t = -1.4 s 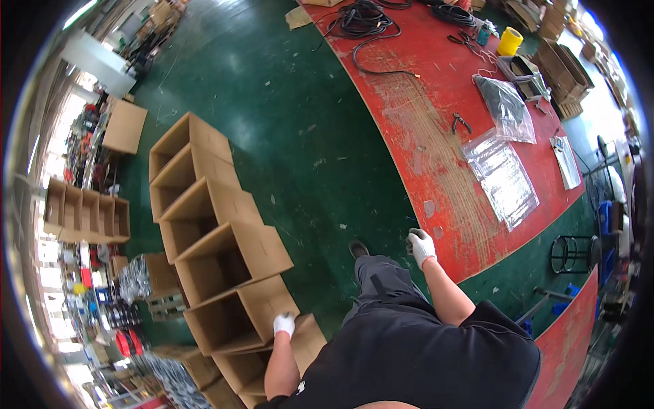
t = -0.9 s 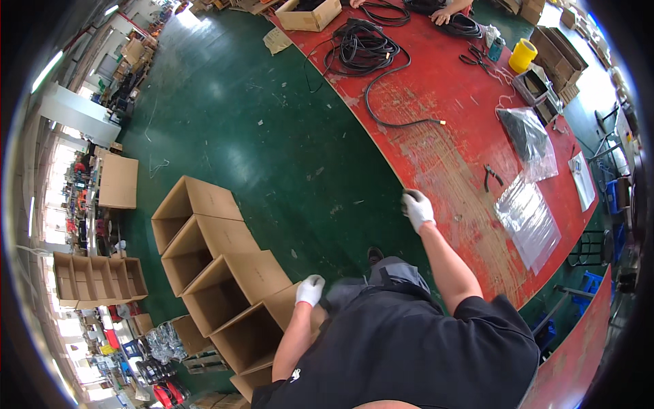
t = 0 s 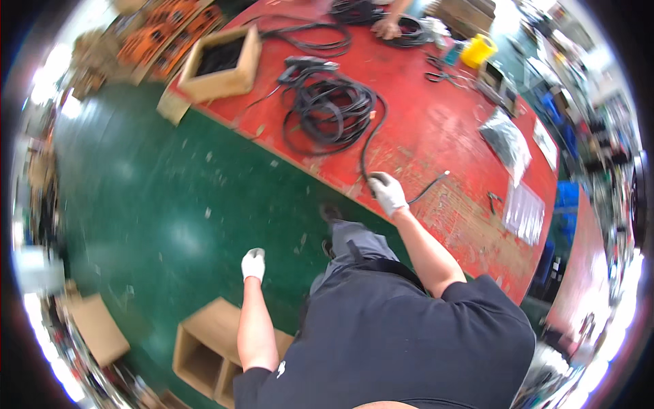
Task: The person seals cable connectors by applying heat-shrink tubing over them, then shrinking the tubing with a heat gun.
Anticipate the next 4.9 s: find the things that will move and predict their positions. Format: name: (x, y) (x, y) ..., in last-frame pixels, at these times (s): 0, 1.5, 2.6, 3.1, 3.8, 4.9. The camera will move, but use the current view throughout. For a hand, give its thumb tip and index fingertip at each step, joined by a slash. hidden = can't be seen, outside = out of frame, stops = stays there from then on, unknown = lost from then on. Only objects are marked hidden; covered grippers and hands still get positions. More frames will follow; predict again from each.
black heat gun: (305, 66) (313, 65) (311, 42) (311, 12) (303, 19) (306, 36)
open cardboard box of black heat-shrink pieces: (220, 63) (220, 63) (232, 66) (267, 75) (273, 78) (273, 78)
long black cable with copper lugs: (305, 37) (305, 37) (305, 37) (305, 37) (297, 63) (293, 58)
black heat-shrink sleeve: hidden hidden hidden hidden (197, 61) (231, 59)
left hand: (260, 249)/(260, 249) (216, 84)/(218, 80) (200, 78)/(201, 77) (229, 78)/(230, 76) (192, 66)/(193, 59) (229, 62)/(231, 66)
right hand: (371, 181)/(369, 177) (296, 75)/(306, 84) (307, 52)/(310, 55) (300, 36)/(303, 35) (292, 35)/(304, 33) (296, 53)/(304, 52)

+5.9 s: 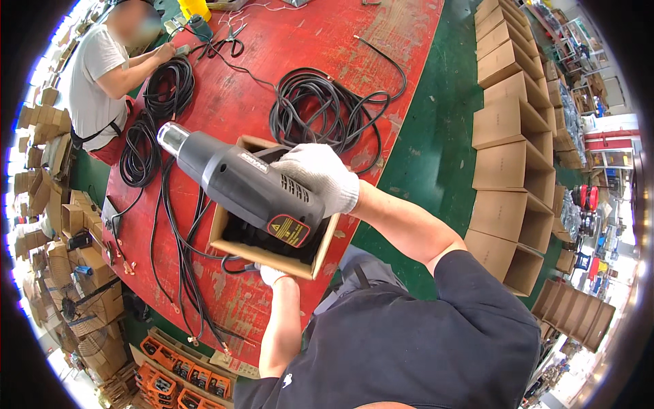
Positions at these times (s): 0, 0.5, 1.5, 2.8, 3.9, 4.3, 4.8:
black heat gun: (250, 186) (244, 134) (280, 125) (255, 248) (251, 266) stops
long black cable with copper lugs: (184, 237) (202, 251) (211, 256) (238, 277) (234, 283) (226, 278) (226, 277)
black heat-shrink sleeve: (251, 268) (256, 230) (233, 314) (260, 336) (258, 333) (250, 330) (251, 329)
left hand: (256, 257)/(263, 245) (262, 232)/(274, 232) (230, 323)/(242, 324) (262, 342)/(272, 341) (264, 343)/(268, 336) (254, 340)/(259, 337) (255, 337)/(258, 333)
right hand: (284, 208)/(269, 175) (262, 183)/(245, 148) (305, 135)/(295, 121) (273, 242)/(257, 243) (247, 331)/(254, 327) (238, 329)/(244, 324) (241, 328)/(247, 325)

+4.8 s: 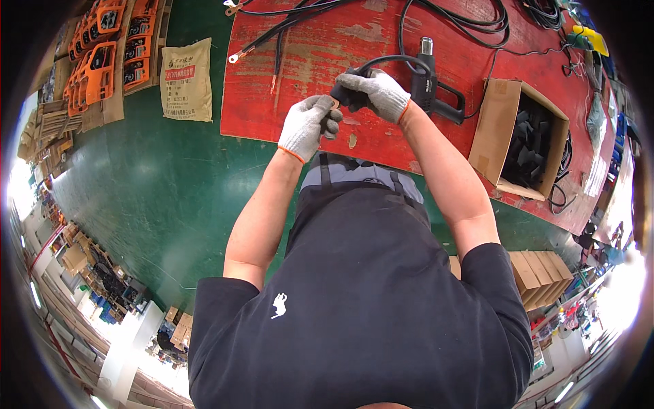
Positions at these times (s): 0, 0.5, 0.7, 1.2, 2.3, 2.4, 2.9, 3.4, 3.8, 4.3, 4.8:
black heat gun: (425, 84) (425, 84) (425, 84) (425, 84) (423, 84) (422, 84) (424, 85) (429, 87) (464, 108) (515, 109) (468, 91)
long black cable with copper lugs: (403, 51) (401, 51) (401, 51) (401, 44) (400, 43) (398, 44) (402, 59) (386, 60) stops
black heat-shrink sleeve: (340, 91) (340, 90) (339, 86) (342, 74) (326, 59) (319, 61) (309, 76) (280, 104) (287, 93) (291, 93) (296, 106)
left hand: (328, 100)/(334, 102) (329, 96)/(338, 104) (328, 94)/(336, 102) (327, 85)/(333, 94) (303, 66)/(312, 72) (295, 66)/(303, 74) (287, 86)/(295, 93) (264, 114)/(270, 120) (269, 102)/(276, 109) (274, 104)/(282, 109) (284, 120)/(291, 123)
right hand: (341, 78)/(339, 84) (342, 74)/(338, 80) (344, 72)/(340, 79) (389, 122)/(384, 127) (441, 115)/(449, 101) (443, 114)/(452, 94) (433, 112)/(437, 92) (434, 109)/(440, 94) (444, 137)/(444, 126) (496, 128)/(495, 112) (461, 121)/(462, 104)

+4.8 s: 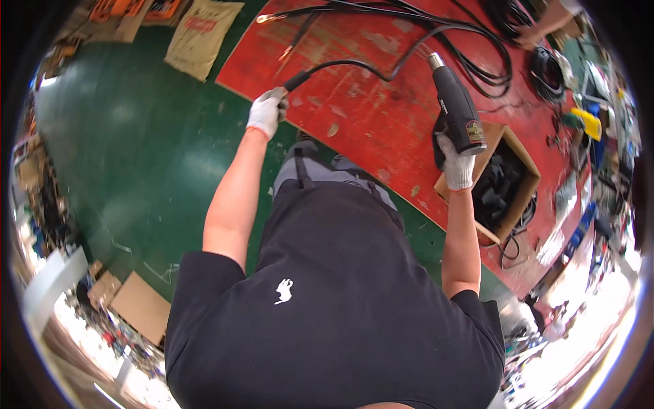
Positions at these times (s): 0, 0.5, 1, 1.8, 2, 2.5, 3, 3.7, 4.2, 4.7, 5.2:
black heat gun: (457, 110) (379, 115) (356, 118) (355, 117) (352, 117) (348, 118) (348, 116) (354, 113) (357, 112) (355, 115) (347, 119)
black heat-shrink sleeve: (296, 81) (302, 84) (306, 82) (309, 81) stops
left hand: (280, 88)/(285, 94) (284, 89)/(290, 98) (289, 89)/(296, 97) stops
right hand: (441, 139)/(447, 125) (390, 147)/(406, 110) (367, 148)/(372, 123) (363, 146)/(370, 120) (362, 145)/(369, 120) (360, 146)/(366, 117) (362, 142)/(366, 116) (366, 142)/(371, 111) (367, 140)/(373, 110) (366, 143)/(373, 111) (362, 148)/(366, 117)

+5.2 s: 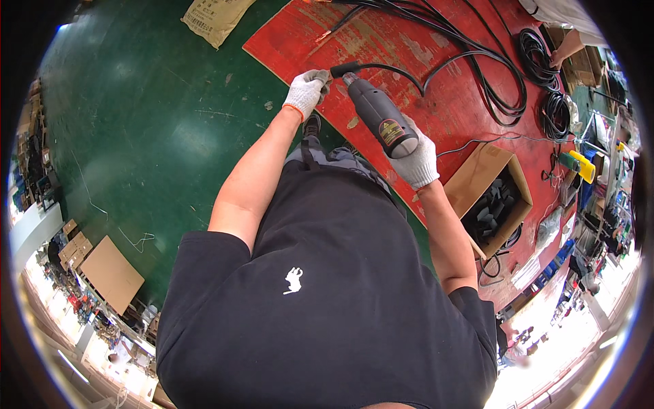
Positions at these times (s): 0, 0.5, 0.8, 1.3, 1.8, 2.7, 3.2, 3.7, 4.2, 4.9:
black heat gun: (381, 116) (380, 116) (379, 116) (385, 120) (418, 103) (420, 85) (421, 93) (413, 106) (393, 123) (393, 126)
long black cable with copper lugs: (423, 94) (423, 96) (417, 102) (414, 100) (431, 65) (448, 54) (439, 56) (427, 77) (415, 99) (413, 101)
right hand: (386, 146)/(396, 117) (385, 145)/(395, 117) (385, 147)/(395, 117) (387, 155)/(401, 121) (420, 137)/(425, 119) (428, 117)/(429, 102) (426, 125)/(430, 106) (413, 140)/(420, 124) (392, 159)/(409, 127) (391, 161)/(407, 129)

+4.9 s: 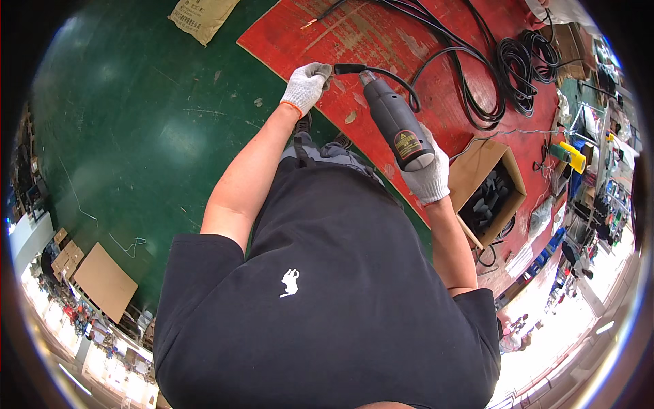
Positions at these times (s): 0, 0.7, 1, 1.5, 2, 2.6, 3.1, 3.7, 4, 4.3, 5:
black heat gun: (396, 122) (383, 117) (383, 117) (379, 118) (380, 117) (390, 107) (401, 93) (407, 60) (405, 56) (409, 56) (424, 89)
long black cable with copper lugs: (414, 96) (415, 95) (414, 95) (415, 95) (415, 94) (414, 90) (424, 60) (415, 102) (416, 101) (414, 100) (441, 52)
right hand: (396, 156)/(411, 124) (388, 151)/(401, 116) (381, 153)/(398, 118) (383, 159)/(397, 115) (385, 159)/(397, 114) (392, 144)/(407, 108) (406, 125)/(416, 109) (422, 91)/(426, 84) (422, 85)/(427, 76) (425, 86)/(430, 77) (435, 122)/(435, 103)

